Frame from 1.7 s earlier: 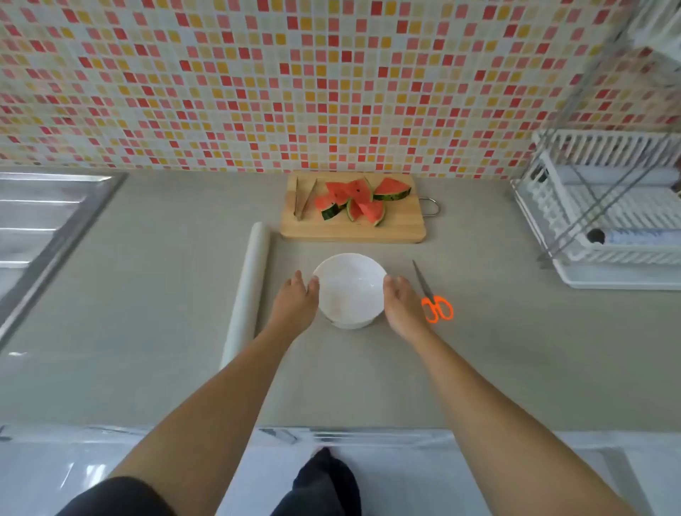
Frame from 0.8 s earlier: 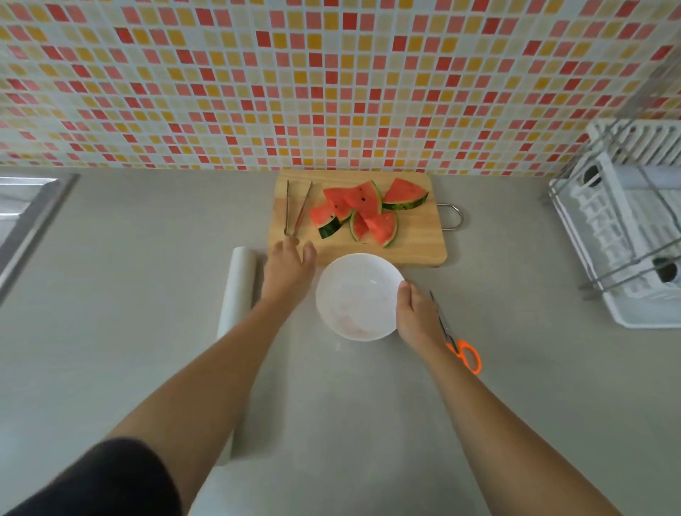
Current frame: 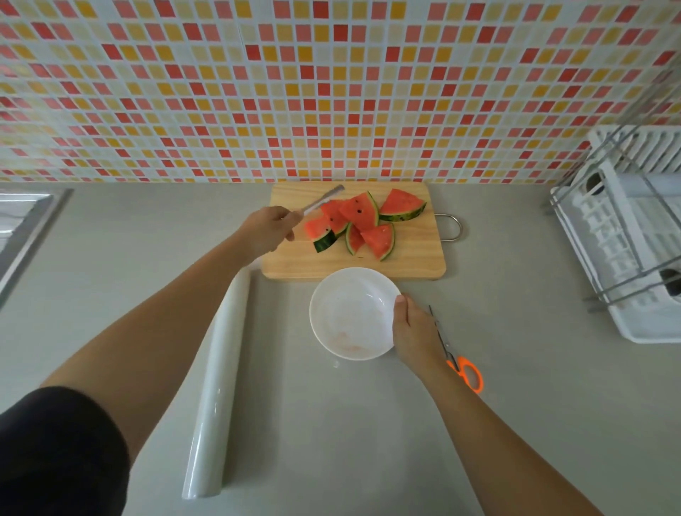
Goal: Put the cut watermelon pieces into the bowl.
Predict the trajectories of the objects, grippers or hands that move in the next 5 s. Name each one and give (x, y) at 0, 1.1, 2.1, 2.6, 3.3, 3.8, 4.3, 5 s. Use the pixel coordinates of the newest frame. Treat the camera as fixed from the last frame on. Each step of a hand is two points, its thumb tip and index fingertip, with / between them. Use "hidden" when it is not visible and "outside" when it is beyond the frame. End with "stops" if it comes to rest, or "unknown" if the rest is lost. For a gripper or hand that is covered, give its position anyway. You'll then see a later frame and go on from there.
metal tongs: (316, 203) (336, 212) (320, 290) (322, 294) (361, 216) (382, 215) (374, 207) (340, 241)
large watermelon slice: (361, 210) (368, 211) (353, 303) (355, 311) (355, 324) stops
watermelon slice with dark rind: (402, 205) (402, 205) (402, 205) (402, 205) (402, 205) (402, 205) (400, 198) (383, 221)
left hand: (299, 212)/(298, 229) (323, 215)/(318, 227) (297, 288)/(297, 299) (312, 283)/(291, 290) (359, 218)/(350, 216) (387, 219)/(366, 220) (377, 209)/(361, 221) (319, 254)/(318, 262)

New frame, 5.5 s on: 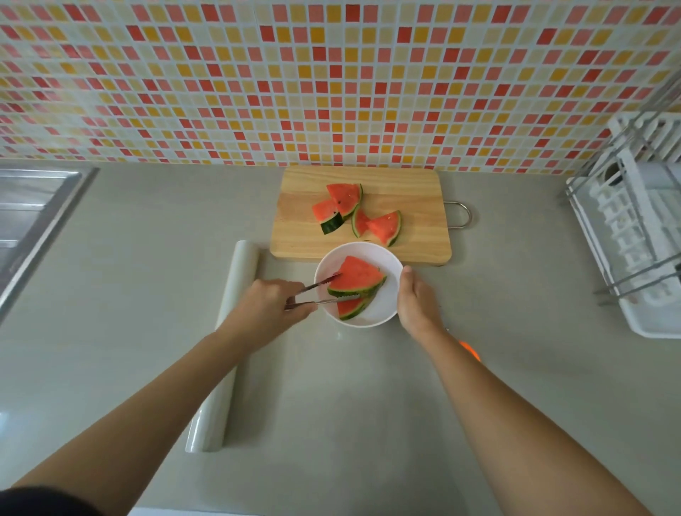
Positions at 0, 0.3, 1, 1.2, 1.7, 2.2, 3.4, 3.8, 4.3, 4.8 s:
metal tongs: (317, 294) (324, 308) (328, 223) (336, 226) (327, 220) (316, 276) (323, 202) (321, 202) (320, 233) (325, 271)
small watermelon slice: (360, 222) (360, 222) (360, 222) (361, 223) (349, 218) (328, 272) (329, 287) stops
seeded watermelon slice: (346, 197) (346, 197) (346, 197) (346, 197) (346, 197) (346, 197) (346, 197) (346, 198) (350, 231) (357, 274)
watermelon piece with thick rind: (328, 215) (328, 215) (328, 215) (328, 215) (328, 215) (328, 215) (328, 215) (328, 215) (326, 239) (336, 238)
left hand: (314, 303)/(299, 301) (335, 310)/(302, 324) (321, 223)/(310, 237) (331, 226)/(323, 235) (310, 225)/(309, 233) (307, 273)/(296, 296) (314, 207)/(309, 218) (313, 209)/(313, 217) (298, 246)/(303, 256) (309, 274)/(309, 288)

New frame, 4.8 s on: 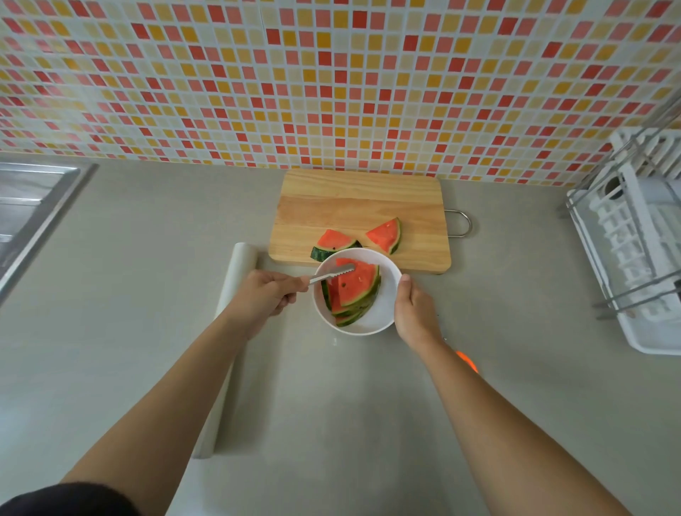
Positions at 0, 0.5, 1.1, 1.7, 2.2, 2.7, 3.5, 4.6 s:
metal tongs: (323, 277) (320, 279) (315, 270) (316, 270) (326, 280) (293, 247) (303, 242) (312, 234)
watermelon piece with thick rind: (335, 244) (335, 244) (335, 244) (335, 244) (335, 244) (335, 244) (335, 227) (350, 230)
left hand: (307, 279)/(306, 293) (320, 278)/(288, 297) (315, 276)/(287, 285) (319, 272)/(286, 291) (328, 275)/(300, 292) (288, 256)/(277, 263) (301, 248)/(289, 256) (303, 241)/(294, 258)

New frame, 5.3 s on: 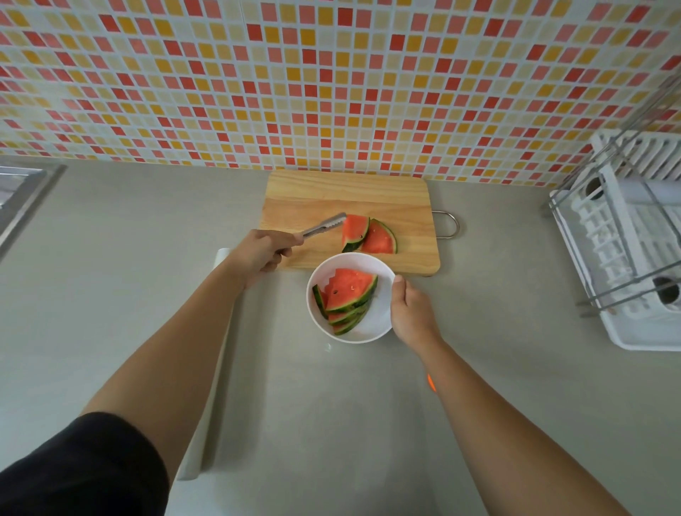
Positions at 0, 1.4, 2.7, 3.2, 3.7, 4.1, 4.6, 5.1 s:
metal tongs: (318, 229) (323, 322) (315, 213) (340, 217) (350, 217) (358, 224) (352, 220) (348, 292)
watermelon piece with thick rind: (355, 231) (363, 322) stops
triangular watermelon slice: (380, 239) (380, 239) (380, 239) (380, 239) (383, 230) (388, 235) (382, 223) (375, 283)
left hand: (302, 238)/(301, 246) (314, 316)/(311, 319) (308, 219)/(299, 218) (328, 220)/(316, 230) (332, 224)/(327, 234) (337, 229)/(337, 230) (332, 224)/(330, 232) (319, 294)/(324, 304)
right hand: (399, 277)/(388, 299) (399, 275)/(383, 287) (406, 276)/(401, 306) (406, 275)/(400, 306) (406, 275)/(399, 303) (406, 275)/(400, 304) (408, 275)/(399, 302) (409, 279)/(389, 291)

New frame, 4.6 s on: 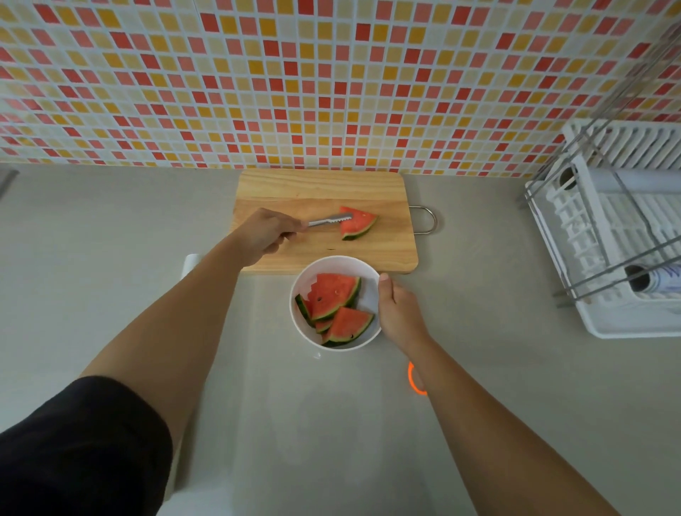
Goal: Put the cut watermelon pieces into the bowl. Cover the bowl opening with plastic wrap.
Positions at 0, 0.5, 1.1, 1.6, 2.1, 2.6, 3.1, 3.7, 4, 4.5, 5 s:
white bowl: (336, 303) (335, 302) (336, 306) (337, 305) (334, 301) (332, 301) (311, 360) (308, 369) stops
metal tongs: (322, 221) (316, 300) (331, 348) (288, 292) (270, 209) (263, 206) (248, 226) (248, 226) (248, 226) (248, 226) hidden
roll of plastic wrap: (189, 266) (189, 266) (189, 266) (189, 266) (189, 266) (189, 266) (189, 266) (183, 363) (187, 359) (220, 286) (231, 290)
triangular watermelon slice: (356, 222) (349, 287) (361, 312) (341, 360) stops
left hand: (305, 224)/(304, 233) (292, 300)/(296, 310) (318, 339)/(320, 347) (277, 285)/(278, 292) (264, 222)/(256, 228) (275, 232)/(266, 235) (265, 322)/(260, 364) (180, 323)/(183, 334) (191, 310)/(184, 312) (202, 250)/(191, 225) (232, 261)/(208, 218)
right hand: (385, 274)/(376, 303) (386, 278)/(367, 291) (388, 284)/(368, 304) (388, 281)/(369, 300) (385, 280)/(373, 309) (381, 280)/(369, 303) (365, 318)/(362, 351) (363, 321)/(364, 349) (360, 291)/(352, 277) (242, 211)/(230, 195) (234, 158)/(240, 151)

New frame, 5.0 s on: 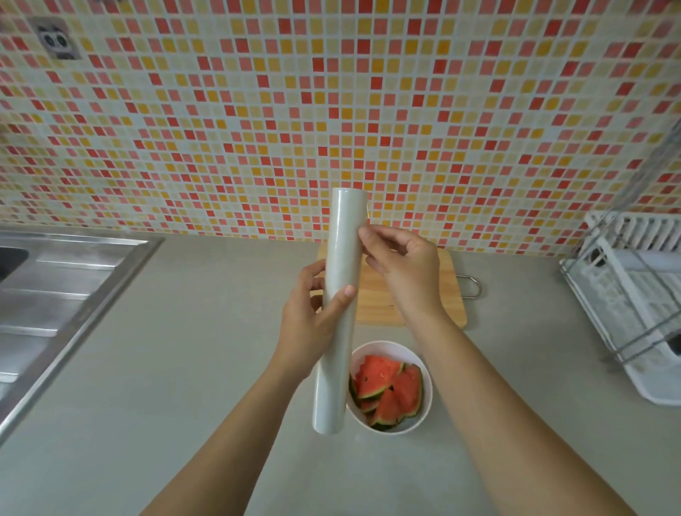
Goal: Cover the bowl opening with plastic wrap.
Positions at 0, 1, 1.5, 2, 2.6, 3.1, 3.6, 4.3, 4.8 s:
roll of plastic wrap: (339, 313) (349, 295) (356, 279) (356, 256) (363, 243) (364, 249) (367, 259) (400, 340) (402, 375)
left hand: (354, 286)/(338, 261) (359, 276)/(348, 246) (359, 254)/(355, 231) (354, 231)/(352, 214) (362, 216)/(362, 203) (361, 215)/(365, 214) (362, 219)/(371, 227) (394, 286)/(387, 297) (414, 327)/(397, 332)
right hand: (364, 226)/(367, 223) (373, 251)/(372, 252) (377, 268)/(379, 273) (380, 283)/(380, 283) (383, 316)/(386, 318) (397, 334)/(398, 336) (401, 361)/(401, 338) (418, 282)/(409, 311) (428, 321)/(426, 342)

